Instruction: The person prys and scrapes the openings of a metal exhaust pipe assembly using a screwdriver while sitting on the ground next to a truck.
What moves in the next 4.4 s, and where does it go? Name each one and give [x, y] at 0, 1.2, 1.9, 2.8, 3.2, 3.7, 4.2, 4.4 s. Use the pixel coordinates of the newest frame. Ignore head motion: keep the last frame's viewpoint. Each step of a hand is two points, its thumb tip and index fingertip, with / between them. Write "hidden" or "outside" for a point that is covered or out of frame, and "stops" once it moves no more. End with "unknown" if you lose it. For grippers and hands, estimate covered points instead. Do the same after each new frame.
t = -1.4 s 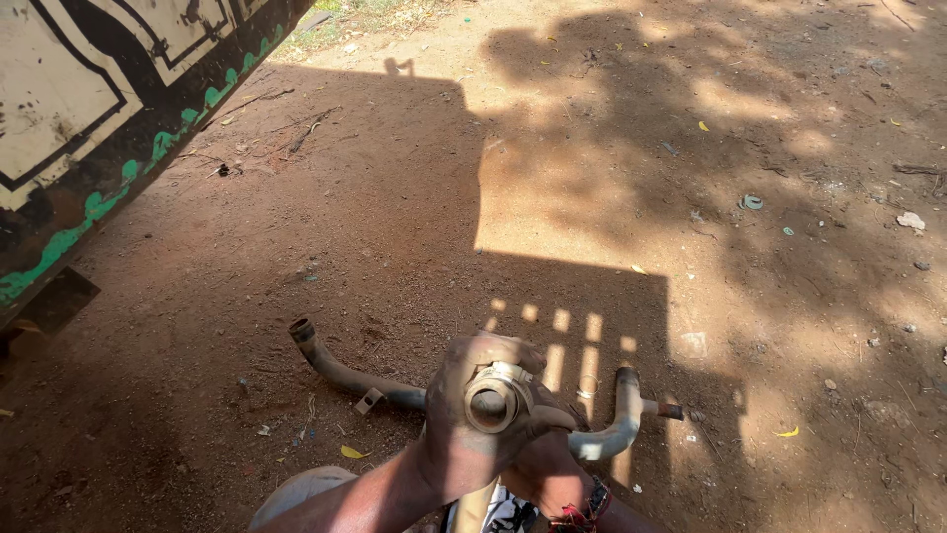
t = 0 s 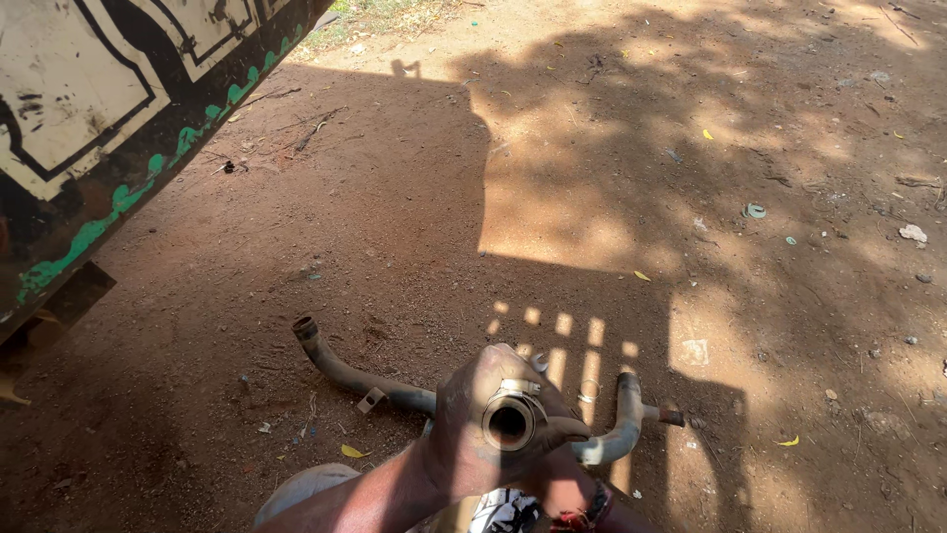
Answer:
tan hose with metal end and clamp: [505, 432] [516, 445] [506, 428] [506, 450] [507, 404] [543, 328] [556, 347] [559, 361]
small open-ended steel wrench: hidden [560, 362] [576, 433] [546, 372] [573, 347] [604, 318] [632, 291] [687, 300]
left hand: [574, 438]/[537, 384] [570, 467]/[559, 418] [559, 412]/[529, 392] [546, 452]/[533, 428] [565, 423]/[531, 365] [604, 336]/[587, 298] [618, 329]/[584, 315] [612, 340]/[582, 328]
right hand: [517, 407]/[501, 389] [573, 323]/[559, 364] [539, 439]/[541, 418] [561, 337]/[551, 372] [488, 434]/[481, 411] [510, 349]/[484, 340] [633, 281]/[615, 292] [685, 280]/[679, 304]

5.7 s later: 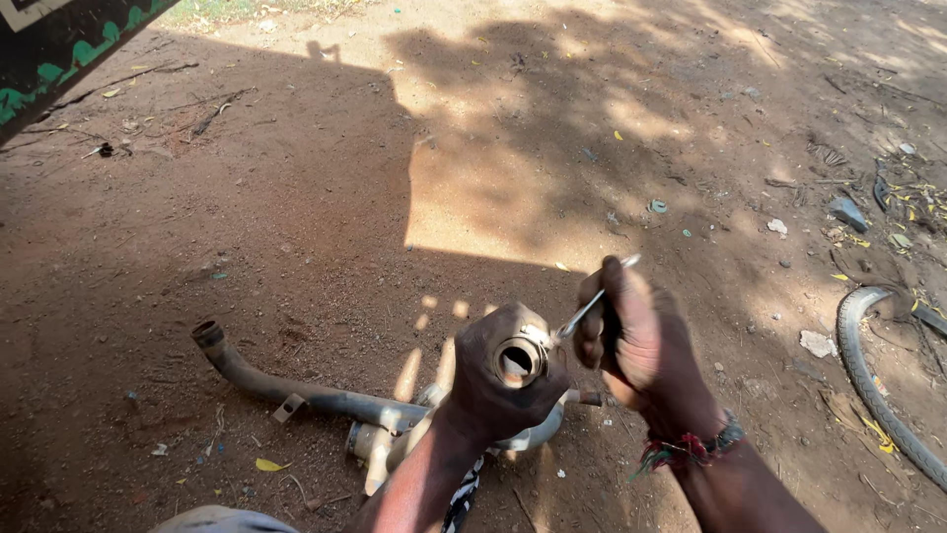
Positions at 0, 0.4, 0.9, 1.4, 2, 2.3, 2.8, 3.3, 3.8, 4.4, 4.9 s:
tan hose with metal end and clamp: [512, 373] [510, 364] [512, 363] [520, 363] [524, 368] [538, 387] [519, 378] [529, 390] [523, 376] [521, 346] [521, 354]
small open-ended steel wrench: [592, 302] [586, 365] [584, 378] [611, 361] [588, 363] [614, 324] [632, 327] [600, 336] [569, 316] hidden hidden
left hand: [562, 362]/[541, 344] [575, 359]/[540, 338] [568, 357]/[538, 327] [564, 361]/[541, 338] [569, 374]/[545, 323] [580, 373]/[557, 355] [572, 364]/[547, 350] [580, 378]/[554, 354] [566, 362]/[541, 345] [583, 345]/[546, 320] [574, 348]/[548, 322]
right hand: [613, 272]/[588, 310] [576, 358]/[574, 341] [563, 377]/[570, 349] [587, 360]/[596, 343] [577, 362]/[576, 343] [622, 298]/[598, 330] [650, 305]/[616, 331] [602, 311]/[587, 339] [587, 268]/[567, 322] [528, 349]/[502, 357] [523, 348]/[509, 336]

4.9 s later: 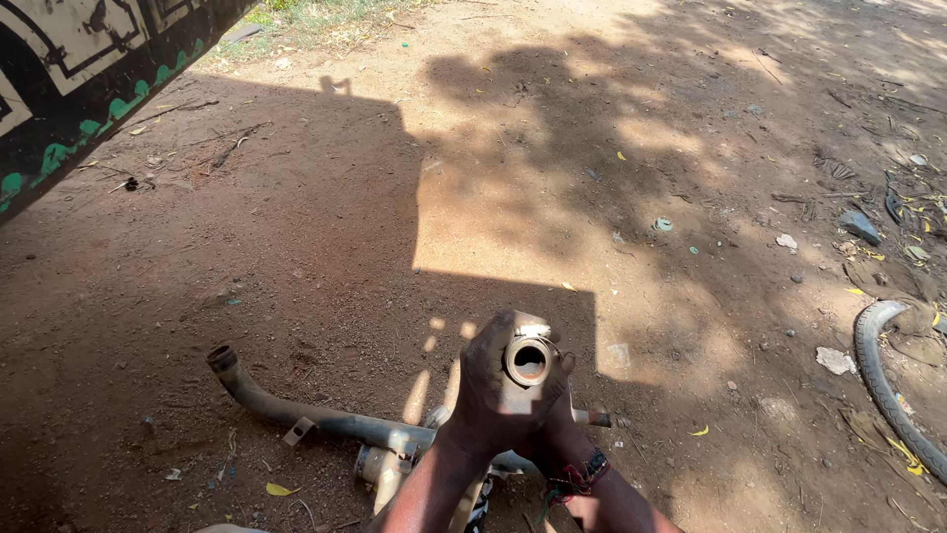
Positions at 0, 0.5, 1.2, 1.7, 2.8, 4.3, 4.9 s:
tan hose with metal end and clamp: [525, 370] [514, 382] [512, 386] [514, 372] [524, 378] [533, 385] [523, 387]
small open-ended steel wrench: hidden hidden [620, 314] [596, 371] [590, 376] [601, 378] [638, 321]
left hand: [575, 363]/[549, 338] [571, 365]/[540, 354] [565, 361]/[537, 358] [555, 375]/[535, 358] [551, 385]/[540, 367] [557, 387]/[539, 341] [558, 375]/[538, 370]
right hand: [529, 364]/[516, 352] [526, 363]/[517, 356] [625, 308]/[601, 315] [577, 376]/[578, 361] [580, 381]/[578, 371] [591, 369]/[599, 361] [642, 306]/[635, 302]

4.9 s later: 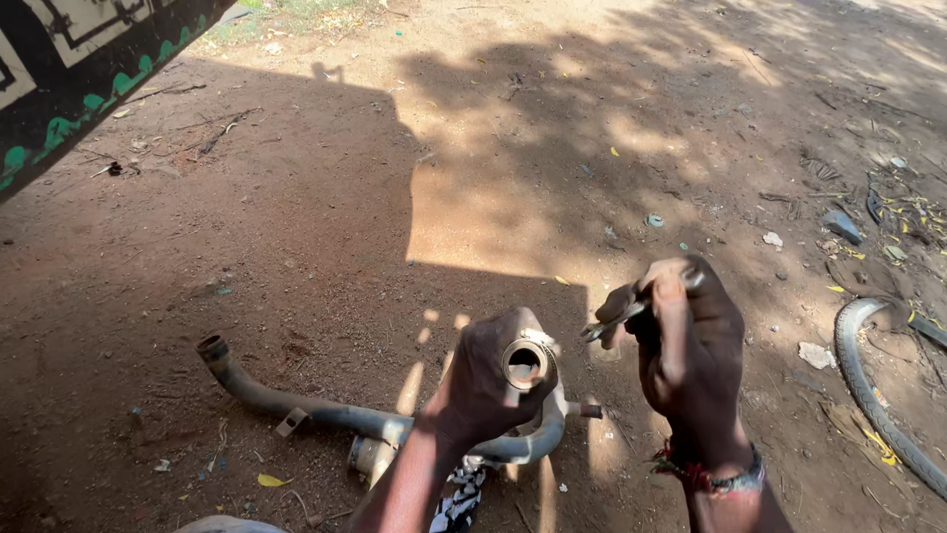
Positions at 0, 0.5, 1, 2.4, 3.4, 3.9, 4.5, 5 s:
tan hose with metal end and clamp: [521, 373] [521, 365] [536, 402] [522, 360] [536, 391] [550, 398] [527, 384] [540, 399]
small open-ended steel wrench: [636, 308] [597, 368] [578, 339] [623, 372] [610, 345] [587, 336] [596, 348] [607, 334]
left hand: [555, 362]/[536, 356] [554, 369]/[535, 344] [567, 383]/[546, 370] [559, 364]/[539, 351] [568, 387]/[550, 365] [577, 398]/[572, 373] [558, 379]/[533, 369] [573, 395]/[550, 381]
right hand: [642, 293]/[633, 290] [581, 364]/[595, 348] [596, 289]/[573, 308] [631, 371]/[635, 356] [616, 323]/[613, 314] [601, 287]/[575, 292] [607, 326]/[606, 313] [611, 309]/[604, 314]

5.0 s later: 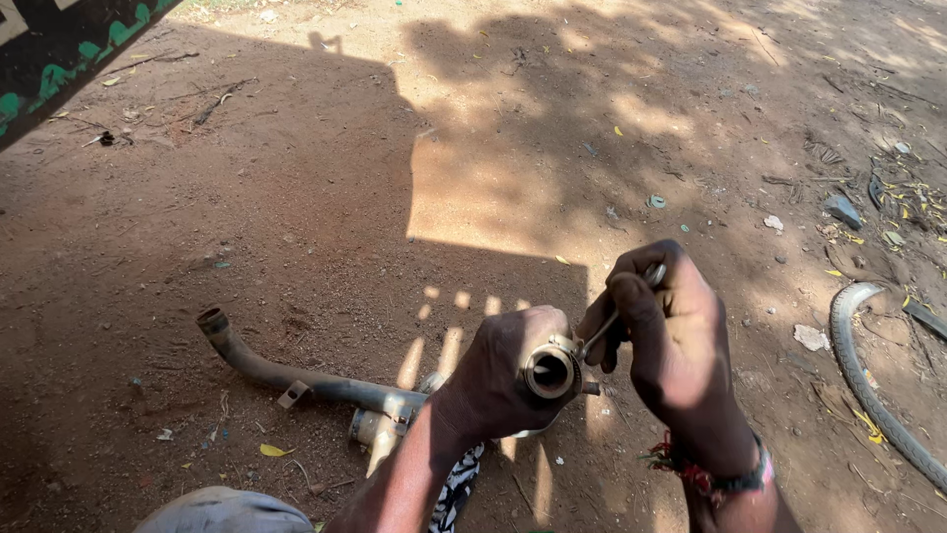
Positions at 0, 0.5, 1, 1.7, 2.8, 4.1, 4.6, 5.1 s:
tan hose with metal end and clamp: [545, 379] [529, 366] [533, 365] [533, 373] [529, 357] [549, 319] [533, 332] [536, 355]
small open-ended steel wrench: [616, 314] [636, 302] [602, 356] [618, 319] [604, 299] hidden hidden hidden
left hand: [578, 376]/[556, 361] [569, 364]/[545, 347] [565, 362]/[548, 344] [568, 372]/[550, 354] [563, 363]/[539, 341] [498, 260]/[520, 237] [529, 305]/[525, 246] [544, 316]/[515, 292]
right hand: [621, 288]/[612, 294] [656, 260]/[632, 273] [586, 347]/[592, 324] [634, 282]/[618, 279] [619, 270]/[593, 273] [553, 318]/[530, 344] [537, 326]/[509, 353] [504, 361]/[503, 346]

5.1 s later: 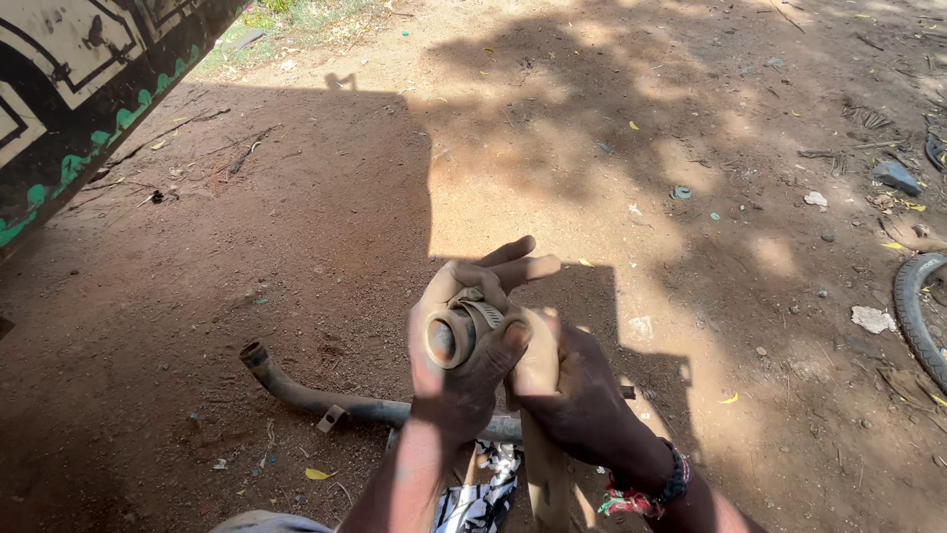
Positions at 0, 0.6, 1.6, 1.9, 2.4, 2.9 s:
tan hose with metal end and clamp: [533, 363] [534, 371] [535, 360] [502, 368] [509, 352] [531, 331]
left hand: [523, 326]/[502, 304] [549, 333]/[537, 301] [554, 372]/[534, 288] [508, 336]/[487, 310] [514, 311]/[490, 282] [548, 331]/[520, 267]
right hand: [508, 371]/[508, 356] [526, 382]/[525, 348] [505, 372]/[503, 352] [489, 388]/[481, 366] [489, 352]/[486, 335] [527, 328]/[539, 312]

